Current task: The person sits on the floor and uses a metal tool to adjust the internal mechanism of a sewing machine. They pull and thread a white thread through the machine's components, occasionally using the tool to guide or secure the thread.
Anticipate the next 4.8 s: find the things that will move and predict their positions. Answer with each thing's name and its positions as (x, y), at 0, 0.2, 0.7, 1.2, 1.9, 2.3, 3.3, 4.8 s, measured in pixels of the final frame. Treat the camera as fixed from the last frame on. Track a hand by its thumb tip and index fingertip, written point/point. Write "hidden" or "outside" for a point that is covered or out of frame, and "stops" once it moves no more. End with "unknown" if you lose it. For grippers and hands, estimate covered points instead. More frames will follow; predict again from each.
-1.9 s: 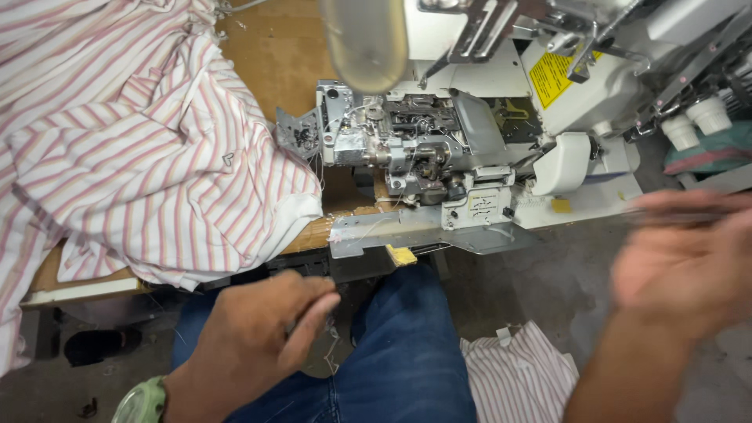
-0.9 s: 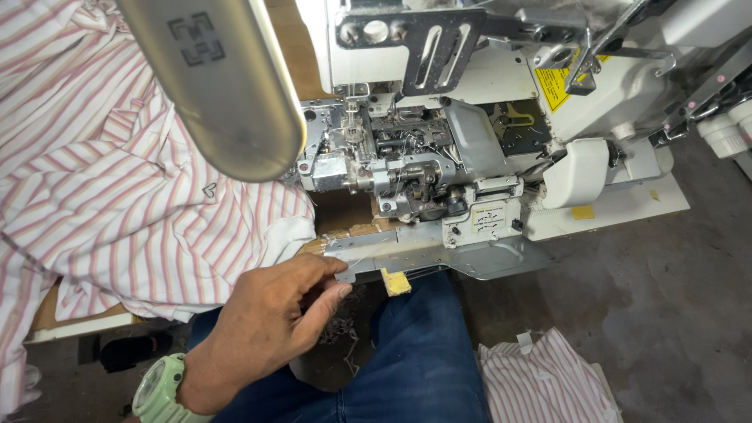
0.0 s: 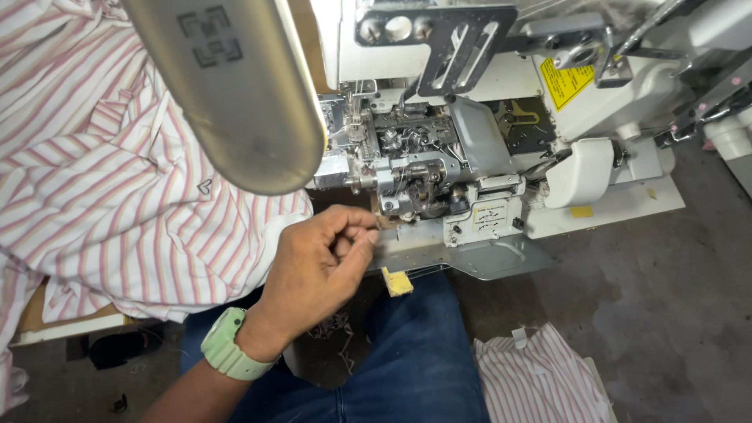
metal tweezers: hidden hidden hidden (500, 345) (436, 422) (452, 331) (476, 290) (488, 347)
white thread: (396, 223) (403, 210) (417, 213) (387, 347) (398, 300) (352, 309) (409, 247) (385, 225)
left hand: (374, 249)/(378, 239) (391, 226)/(382, 212) (397, 239)/(403, 240) outside (356, 401)/(397, 372) (348, 408)/(361, 388) (353, 343)/(346, 350) (379, 276)/(390, 305)
right hand: (719, 258)/(693, 247) (699, 265)/(674, 257) (685, 322)/(653, 312) (478, 351)/(432, 323) (404, 410)/(392, 399) (398, 350)/(384, 342) (404, 298)/(415, 292) (474, 357)/(465, 337)

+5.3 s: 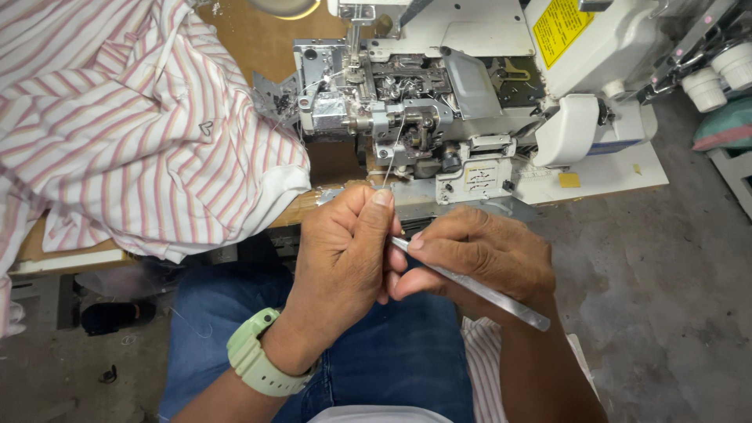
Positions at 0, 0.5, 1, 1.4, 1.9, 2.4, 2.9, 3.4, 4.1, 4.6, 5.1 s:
metal tweezers: (470, 283) (480, 249) (505, 268) (495, 261) (502, 260) (493, 247) (489, 241) (507, 214) (520, 212) (540, 94) (495, 74)
white thread: (394, 153) (391, 150) (387, 154) (390, 149) (399, 148) (387, 150) (390, 153) (392, 148) (397, 147) (424, 130) (408, 109)
left hand: (388, 200)/(398, 240) (388, 192)/(398, 230) (379, 195)/(390, 238) (384, 194)/(400, 230) (404, 194)/(406, 246) (376, 196)/(391, 238) (384, 201)/(392, 239) (384, 202)/(397, 199) (413, 209)/(422, 206) (401, 198)/(401, 164) (270, 309)/(270, 297)
right hand: (397, 292)/(418, 260) (443, 267)/(455, 239) (470, 244)/(466, 234) (434, 278)/(446, 244) (444, 272)/(457, 242) (441, 247)/(454, 229) (434, 240)/(445, 226) (460, 208)/(464, 205) (460, 205)/(468, 201) (479, 86)/(477, 108) (435, 74)/(444, 80)

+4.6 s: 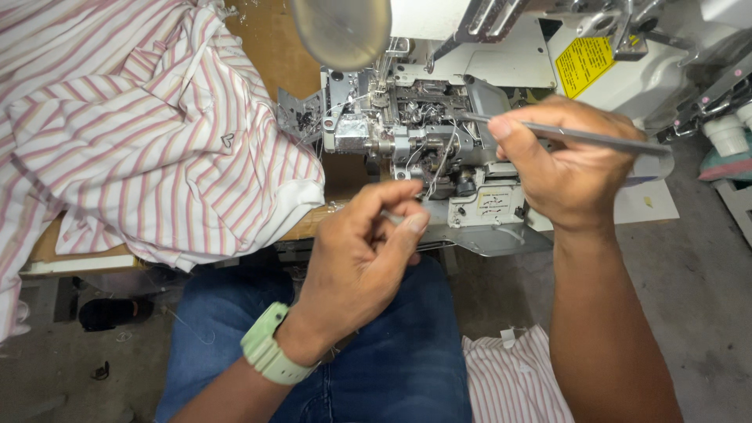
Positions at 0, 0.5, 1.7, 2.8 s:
metal tweezers: (564, 134) (518, 108) (527, 106) (512, 102)
white thread: (444, 159) (428, 135) (440, 170) (438, 155)
left hand: (419, 227)/(420, 192) (273, 321)/(274, 309) (248, 331)/(247, 325) (248, 329)/(247, 324)
right hand: (503, 121)/(499, 141) (457, 103)/(465, 109) (479, 97)/(513, 140) (450, 100)/(462, 108)

